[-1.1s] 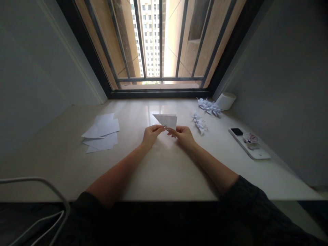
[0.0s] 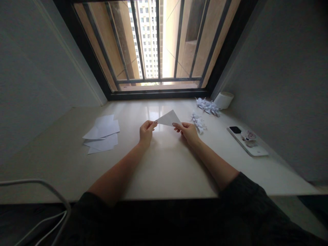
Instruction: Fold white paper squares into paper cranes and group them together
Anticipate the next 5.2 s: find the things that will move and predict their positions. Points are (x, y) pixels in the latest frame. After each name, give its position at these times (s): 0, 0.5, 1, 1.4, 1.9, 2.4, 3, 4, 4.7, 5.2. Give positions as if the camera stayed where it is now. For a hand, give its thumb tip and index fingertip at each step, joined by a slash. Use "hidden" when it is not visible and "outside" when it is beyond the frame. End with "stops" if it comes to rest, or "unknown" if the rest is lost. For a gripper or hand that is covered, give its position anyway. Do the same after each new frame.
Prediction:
white paper square: (170, 119) (169, 120) (167, 120) (166, 120) (164, 121) (168, 126) (170, 123) (171, 121) (169, 122) (168, 122)
left hand: (157, 121)/(156, 125) (155, 120)/(156, 124) (152, 120)/(153, 124) (152, 120)/(152, 125) (151, 120)/(151, 126) (153, 121)/(154, 126) (160, 123)/(160, 119) (161, 123)/(161, 127) (161, 124)/(158, 119) (161, 124)/(160, 121)
right hand: (175, 124)/(175, 129) (174, 125)/(174, 131) (172, 126)/(171, 133) (174, 124)/(171, 124) (172, 128)/(172, 122) (173, 125)/(176, 124) (176, 123)/(177, 121) (180, 121)/(183, 120) (175, 124)/(180, 115) (177, 123)/(176, 122)

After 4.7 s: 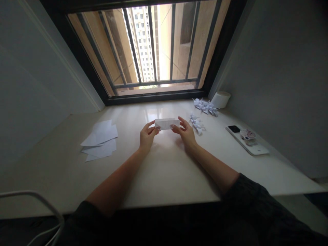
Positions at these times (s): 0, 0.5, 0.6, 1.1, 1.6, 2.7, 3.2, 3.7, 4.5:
left hand: (159, 127)/(156, 122) (159, 127)/(158, 125) (159, 127)/(158, 125) (159, 127)/(158, 125) (159, 127)/(158, 125) (162, 128)/(160, 128) (159, 126)/(158, 129) (161, 127)/(160, 131) (165, 131)/(165, 132)
right hand: (173, 126)/(177, 117) (175, 125)/(174, 124) (175, 125)/(175, 124) (176, 123)/(175, 125) (176, 123)/(175, 125) (177, 122)/(177, 123) (173, 125)/(172, 123) (168, 129)/(169, 131) (168, 129)/(169, 131)

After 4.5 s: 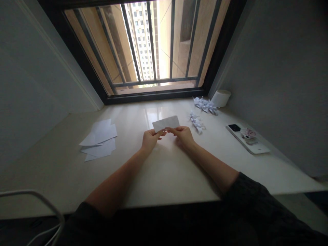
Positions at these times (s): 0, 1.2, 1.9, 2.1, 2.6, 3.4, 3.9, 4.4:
left hand: (165, 130)/(165, 131) (162, 128)/(162, 130) (156, 125)/(156, 127) (159, 126)/(159, 130) (159, 126)/(158, 131) (160, 128)/(159, 132) (164, 130)/(163, 127) (164, 131)/(166, 130)
right hand: (168, 129)/(168, 131) (168, 131)/(167, 132) (170, 128)/(170, 132) (173, 125)/(173, 129) (174, 124)/(173, 128) (173, 126)/(171, 123) (169, 129)/(171, 129) (165, 134)/(168, 134)

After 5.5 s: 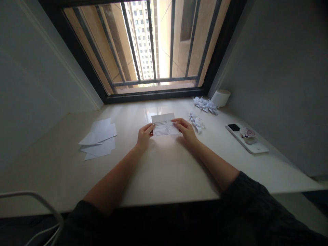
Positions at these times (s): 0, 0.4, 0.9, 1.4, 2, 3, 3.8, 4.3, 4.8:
left hand: (155, 125)/(157, 125) (152, 125)/(150, 118) (153, 123)/(156, 124) (157, 125)/(150, 120) (157, 125)/(155, 123) (160, 127)/(157, 125) (161, 126)/(159, 127) (162, 126)/(160, 128) (159, 126)/(158, 126)
right hand: (175, 124)/(173, 122) (170, 130)/(168, 123) (174, 123)/(173, 125) (172, 126)/(173, 126) (172, 125)/(173, 123) (173, 124)/(174, 122) (167, 128)/(168, 127) (168, 127)/(168, 130) (173, 124)/(167, 129)

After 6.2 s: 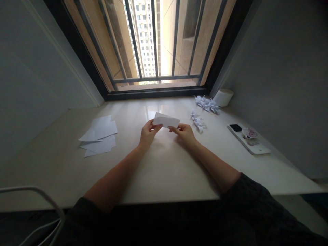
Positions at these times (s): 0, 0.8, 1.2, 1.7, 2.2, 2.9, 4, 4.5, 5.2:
left hand: (162, 125)/(160, 121) (159, 124)/(159, 128) (163, 126)/(160, 131) (160, 124)/(162, 128) (158, 123)/(160, 127) (158, 123)/(158, 121) (162, 127)/(163, 128) (154, 120)/(160, 120) (158, 122)/(154, 116)
right hand: (170, 127)/(169, 130) (169, 128)/(170, 131) (173, 124)/(174, 128) (174, 123)/(174, 128) (176, 121)/(174, 120) (172, 125)/(171, 126) (176, 122)/(175, 122) (182, 117)/(176, 120) (177, 122)/(176, 119)

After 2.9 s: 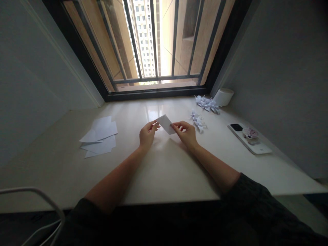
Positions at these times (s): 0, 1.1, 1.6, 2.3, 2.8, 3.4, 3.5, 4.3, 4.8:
left hand: (158, 124)/(158, 121) (162, 127)/(163, 128) (154, 121)/(160, 120) (158, 123)/(154, 117) (159, 123)/(158, 124) stops
right hand: (172, 126)/(171, 126) (176, 122)/(175, 122) (182, 117)/(176, 120) (177, 122)/(176, 120) (179, 119)/(177, 117) (172, 126)/(172, 120) (171, 127)/(170, 121) (169, 129)/(169, 122) (169, 130)/(169, 123)

